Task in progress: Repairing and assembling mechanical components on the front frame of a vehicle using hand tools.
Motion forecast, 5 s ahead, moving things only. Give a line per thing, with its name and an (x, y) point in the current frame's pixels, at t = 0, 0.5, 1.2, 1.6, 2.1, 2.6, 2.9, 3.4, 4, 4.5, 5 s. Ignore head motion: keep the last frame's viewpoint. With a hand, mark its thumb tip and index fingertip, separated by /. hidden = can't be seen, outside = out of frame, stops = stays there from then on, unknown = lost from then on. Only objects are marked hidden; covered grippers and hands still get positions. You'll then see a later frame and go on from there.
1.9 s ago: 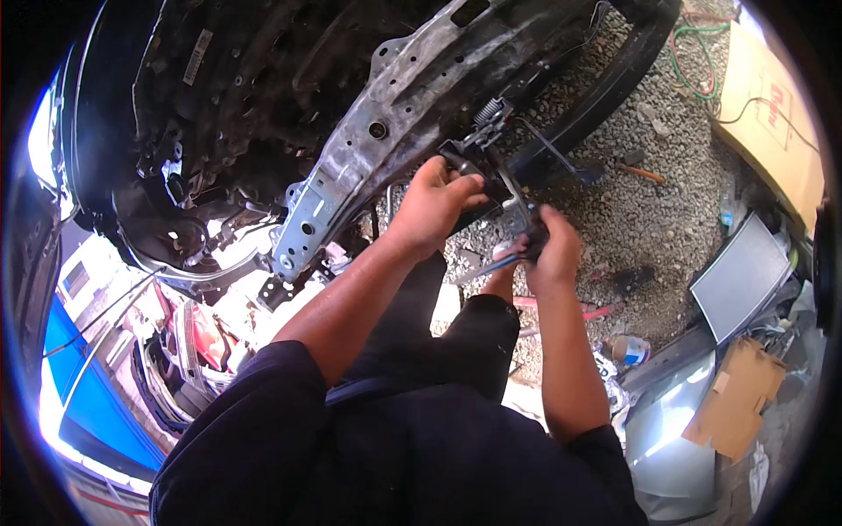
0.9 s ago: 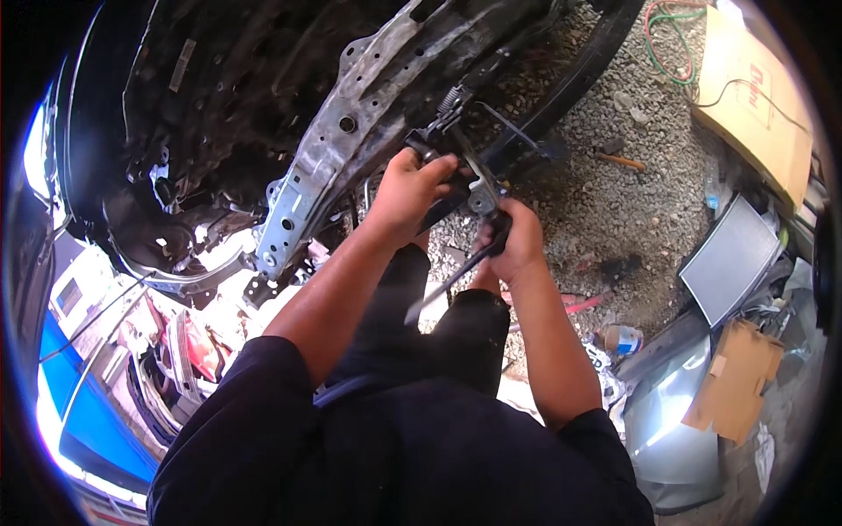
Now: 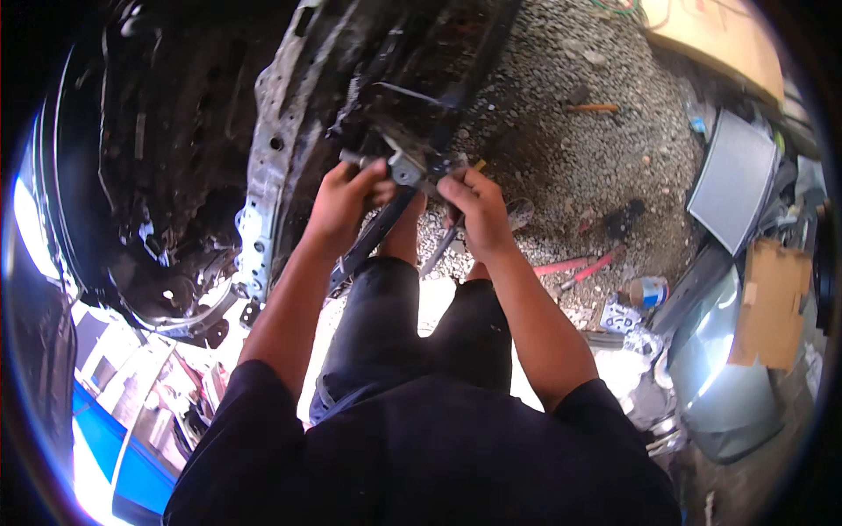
long L-shaped metal socket wrench: (445, 195) (454, 312) (554, 292) (558, 268) (545, 186) (494, 133) (483, 117) (472, 117) (468, 127) (473, 95) (485, 101)
left hand: (378, 167)/(381, 167) (472, 262)/(488, 277) (476, 203)/(490, 213) (507, 179)/(522, 186) (507, 167)/(501, 140) (489, 246)/(478, 208) (467, 246)/(462, 210) (451, 240)/(445, 210) (443, 240)/(439, 214) (485, 244)/(482, 206) (488, 115)/(475, 103)
right hand: (447, 190)/(446, 189) (475, 327)/(464, 304) (563, 316)/(563, 291) (562, 300)/(565, 274) (567, 211)/(554, 189) (517, 149)/(502, 126) (507, 135)/(494, 113) (492, 133)/(480, 112) (474, 144)/(470, 123) (490, 100)/(493, 95) (493, 90)/(493, 98)

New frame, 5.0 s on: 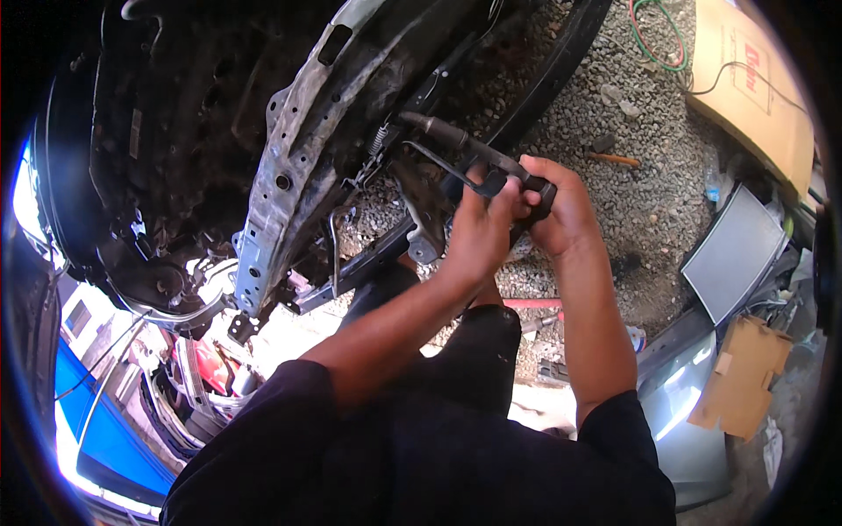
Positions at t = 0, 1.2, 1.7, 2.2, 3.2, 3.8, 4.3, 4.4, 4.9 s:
long L-shaped metal socket wrench: (516, 172) (496, 177) (503, 203) (520, 217) (538, 194) (527, 176) (525, 188) (518, 184) (518, 186)
left hand: (516, 193)/(504, 171) (504, 160)/(493, 168) (514, 176)/(501, 193) (509, 226)/(506, 204) (498, 212)/(502, 191) (497, 195)/(498, 177) (496, 199)/(495, 188) (487, 193)/(489, 176) (480, 202)/(486, 182)
right hand: (527, 161)/(524, 168) (536, 180)/(526, 181) (527, 188)/(512, 195) (531, 179)/(510, 190) (545, 174)/(530, 181) (537, 161)/(529, 171) (538, 171)/(527, 175) stops

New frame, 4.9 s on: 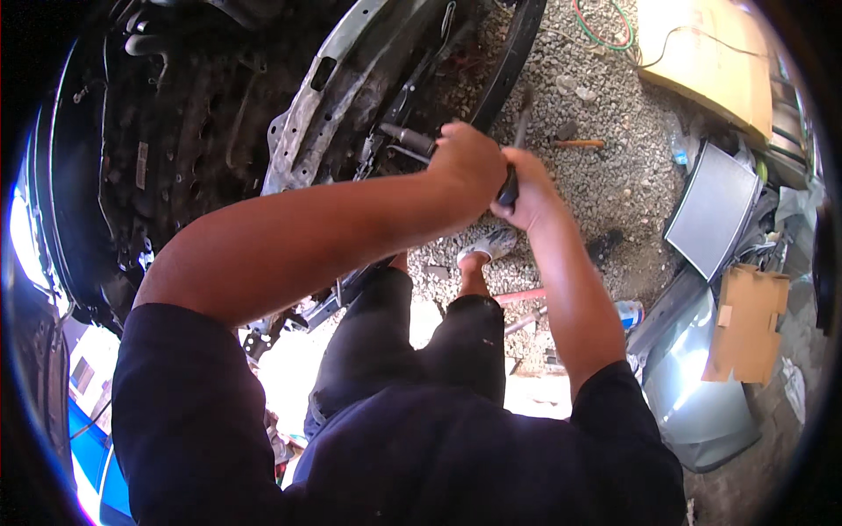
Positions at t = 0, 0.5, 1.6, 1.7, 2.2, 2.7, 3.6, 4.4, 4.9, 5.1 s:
long L-shaped metal socket wrench: (489, 171) (490, 176) (489, 171) (493, 170) (497, 169) (497, 184) (481, 182) (474, 172) stops
left hand: (459, 190)/(461, 172) (464, 186)/(468, 170) (457, 188)/(463, 169) (459, 190)/(462, 173) (469, 181)/(486, 146) (435, 236)/(418, 200) (406, 156)/(424, 128) (400, 151)/(425, 125) (440, 146)/(451, 152) (442, 148)/(450, 154)
right hand: (500, 153)/(492, 160) (496, 157)/(487, 162) (497, 154)/(489, 160) (497, 164)/(489, 167) (497, 150)/(486, 156) (481, 189)/(475, 169) (494, 161)/(481, 176) (482, 204)/(474, 182) (486, 205)/(468, 192) (486, 197)/(481, 181)

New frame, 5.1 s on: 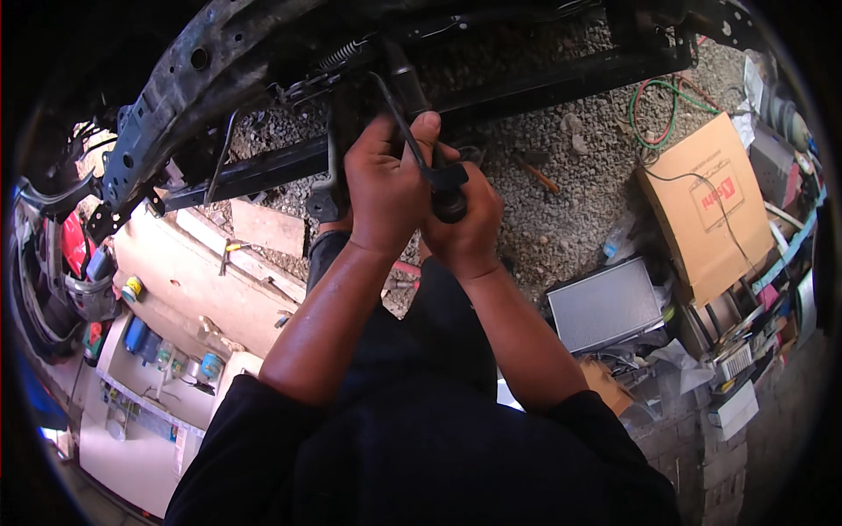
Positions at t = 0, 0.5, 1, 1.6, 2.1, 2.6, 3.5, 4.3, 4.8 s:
long L-shaped metal socket wrench: (437, 164) (442, 167) (427, 173) (424, 177) (447, 171) (432, 186) (423, 175) (421, 173) (436, 176)
left hand: (431, 114)/(434, 125) (452, 89)/(431, 108) (439, 96)/(417, 108) (420, 246)/(426, 201) (474, 152)/(440, 132) (443, 175)/(440, 159) (280, 52)/outside (332, 68)/outside (337, 65)/outside
right hand: (431, 192)/(439, 172) (428, 200)/(422, 167) (420, 194)/(412, 175) (419, 191)/(431, 193) (431, 180)/(449, 173) (414, 190)/(431, 186) (419, 183)/(427, 194) (417, 179)/(424, 180) (437, 168)/(434, 175)

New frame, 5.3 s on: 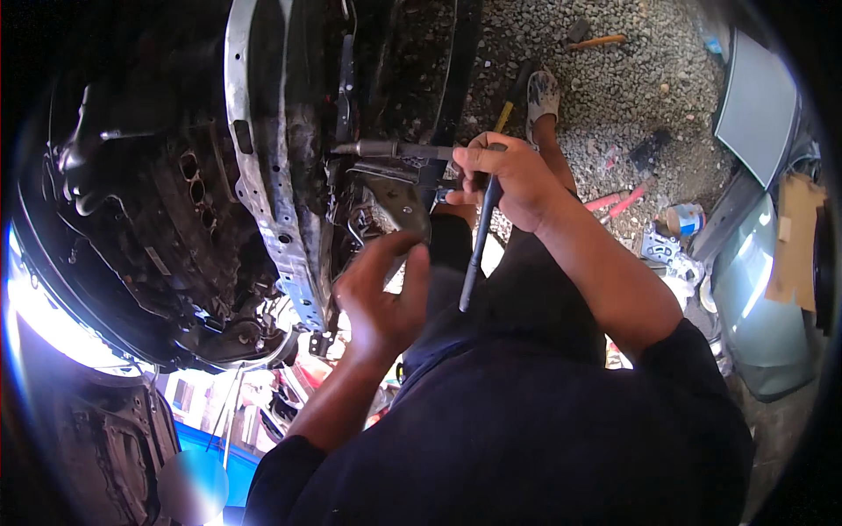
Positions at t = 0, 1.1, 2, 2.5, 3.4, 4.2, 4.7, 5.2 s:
long L-shaped metal socket wrench: (466, 156) (461, 155) (463, 146) (466, 157) (466, 150) (470, 156) (481, 133) (471, 133)
left hand: (411, 241)/(396, 220) (450, 142)/(450, 137) (453, 137)/(454, 147) (446, 135)/(448, 142) (456, 136)/(448, 133) (453, 137)/(449, 139) (397, 215)/(371, 180) (252, 114)/(258, 130)
right hand: (460, 151)/(471, 160) (485, 127)/(470, 144) (485, 122)/(476, 141) (473, 134)/(461, 156) (483, 132)/(472, 146) (481, 136)/(469, 147) (486, 117)/(484, 140) (477, 112)/(483, 127)

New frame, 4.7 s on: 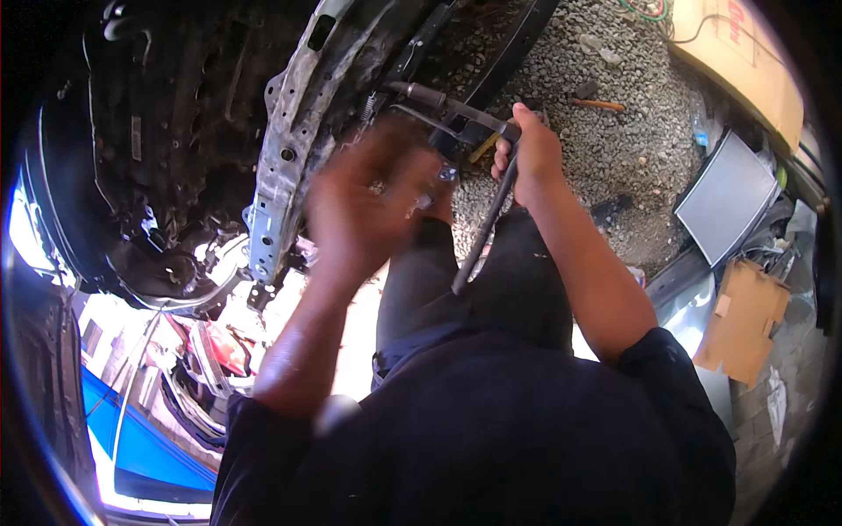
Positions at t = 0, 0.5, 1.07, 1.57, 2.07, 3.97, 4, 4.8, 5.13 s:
long L-shaped metal socket wrench: (497, 129) (489, 127) (483, 132) (484, 134) (486, 135) (484, 138) (483, 138) (477, 147) (477, 138)
left hand: (429, 158)/(407, 124) (317, 26)/(302, 49) (315, 29)/(300, 50) (324, 32)/(305, 52) stops
right hand: (506, 118)/(498, 135) (503, 111)/(498, 126) (499, 117)/(492, 132) (495, 122)/(489, 141) (504, 117)/(499, 137) (498, 123)/(489, 142) (496, 124)/(490, 142) (483, 127)/(479, 143) (487, 124)/(484, 139)

